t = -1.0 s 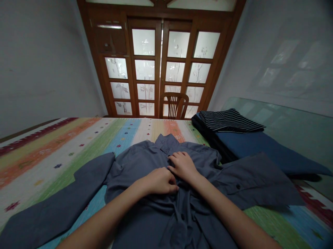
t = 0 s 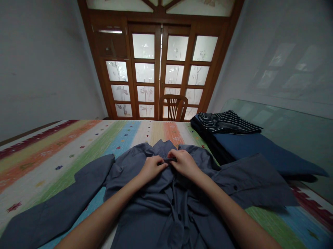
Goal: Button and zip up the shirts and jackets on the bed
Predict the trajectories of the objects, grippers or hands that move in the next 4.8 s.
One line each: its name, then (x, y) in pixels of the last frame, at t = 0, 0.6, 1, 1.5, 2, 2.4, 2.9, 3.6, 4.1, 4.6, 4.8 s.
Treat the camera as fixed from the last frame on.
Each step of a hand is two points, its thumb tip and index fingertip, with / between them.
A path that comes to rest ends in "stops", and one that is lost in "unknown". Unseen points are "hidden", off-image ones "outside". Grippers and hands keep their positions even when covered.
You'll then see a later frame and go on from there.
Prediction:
left hand: (167, 165)/(164, 167) (166, 166)/(164, 168) (168, 162)/(163, 168) (167, 163)/(163, 169) (166, 163)/(164, 167) (166, 163)/(163, 167) (165, 163)/(163, 167) (165, 161)/(163, 167) (162, 156)/(158, 165) (164, 164)/(159, 170) (164, 166)/(163, 164)
right hand: (172, 160)/(168, 158) (169, 161)/(165, 158) (168, 163)/(165, 163) (168, 167)/(166, 164) (168, 167)/(167, 165) (169, 166)/(165, 164) (168, 164)/(166, 165) (170, 161)/(168, 163) (172, 160)/(165, 155) (167, 165)/(168, 167) (168, 162)/(167, 164)

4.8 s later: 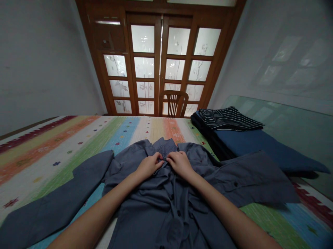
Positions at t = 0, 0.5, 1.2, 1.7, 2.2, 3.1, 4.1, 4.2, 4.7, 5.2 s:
gray-blue button-up shirt: (168, 191) (168, 191) (168, 191) (167, 191) (167, 192) (168, 191) (171, 199) (172, 199) (173, 212) outside
left hand: (163, 162)/(163, 160) (164, 159)/(161, 155) (165, 156)/(163, 164) (166, 156)/(163, 162) (166, 157)/(161, 162) (167, 159)/(161, 166) (139, 157)/(142, 147) (134, 159)/(136, 149) (95, 190)/(95, 172) (59, 168)/(68, 170)
right hand: (167, 159)/(167, 160) (168, 155)/(166, 157) (168, 155)/(166, 158) (166, 156)/(165, 159) (164, 160)/(164, 161) (166, 160)/(165, 162) (209, 157)/(204, 151) (214, 160)/(208, 154) (248, 168)/(241, 165) (325, 133)/(318, 119)

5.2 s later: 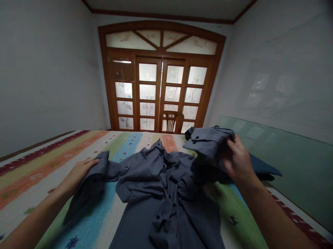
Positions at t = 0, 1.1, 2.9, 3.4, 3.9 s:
gray-blue button-up shirt: (166, 196) (160, 185) hidden (68, 156) (68, 156)
black shirt with white stripes: (194, 130) (194, 130) (194, 130) (194, 130) (209, 129)
left hand: (100, 160)/(102, 162) (165, 222)/(169, 196) unknown
right hand: (224, 139)/(225, 133) (185, 215)/(181, 193) (133, 183)/(131, 179) (158, 165)/(155, 159) (199, 143)/(197, 141)

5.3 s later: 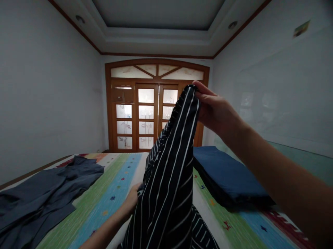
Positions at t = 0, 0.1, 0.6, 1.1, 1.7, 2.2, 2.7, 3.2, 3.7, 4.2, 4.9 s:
black shirt with white stripes: (166, 187) (165, 186) (151, 177) (163, 204) (160, 203) (155, 203) (144, 206) (139, 215) (152, 210) (153, 210) (146, 215)
right hand: (195, 96)/(189, 85) (203, 104)/(199, 95) (212, 138)/(209, 134) (191, 172)/(189, 170) (170, 184)/(170, 187) (186, 191)/(187, 193) unknown

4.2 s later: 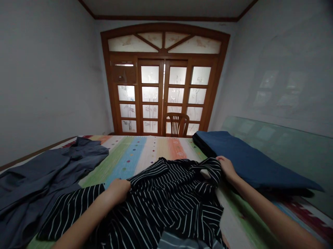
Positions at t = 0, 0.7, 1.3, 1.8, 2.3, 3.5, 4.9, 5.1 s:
black shirt with white stripes: (164, 201) (156, 205) (165, 213) (162, 214) (162, 212) (162, 215) stops
left hand: (123, 192)/(129, 199) (147, 194)/(150, 189) (151, 197)/(153, 185) (146, 195)/(153, 186) (153, 186)/(150, 189) (152, 188)/(153, 192) unknown
right hand: (219, 161)/(214, 161) (166, 203)/(156, 199) (177, 213)/(184, 225) (156, 195)/(154, 188) (159, 183)/(159, 186) (158, 189)/(156, 192) (162, 186)/(159, 186) (172, 175)/(170, 176)

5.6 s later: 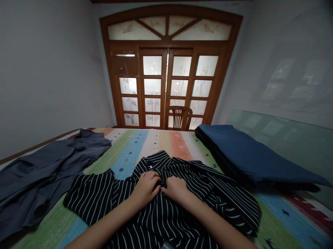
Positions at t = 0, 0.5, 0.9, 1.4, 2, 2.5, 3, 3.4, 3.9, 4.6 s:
left hand: (159, 186)/(161, 182) (151, 184)/(158, 186) (153, 189)/(155, 192) (160, 184)/(160, 187) (158, 184)/(157, 190) (154, 174)/(150, 183) (147, 165)/(143, 174) (153, 176)/(153, 174) (157, 188)/(160, 190) (163, 184)/(163, 191)
right hand: (161, 184)/(166, 186) (162, 188)/(167, 190) (161, 186)/(163, 189) (159, 180)/(161, 184) (157, 181)/(162, 185) (165, 173)/(167, 177) (162, 186)/(166, 185) (164, 181)/(165, 184) (163, 184)/(166, 189) (162, 184)/(167, 189)

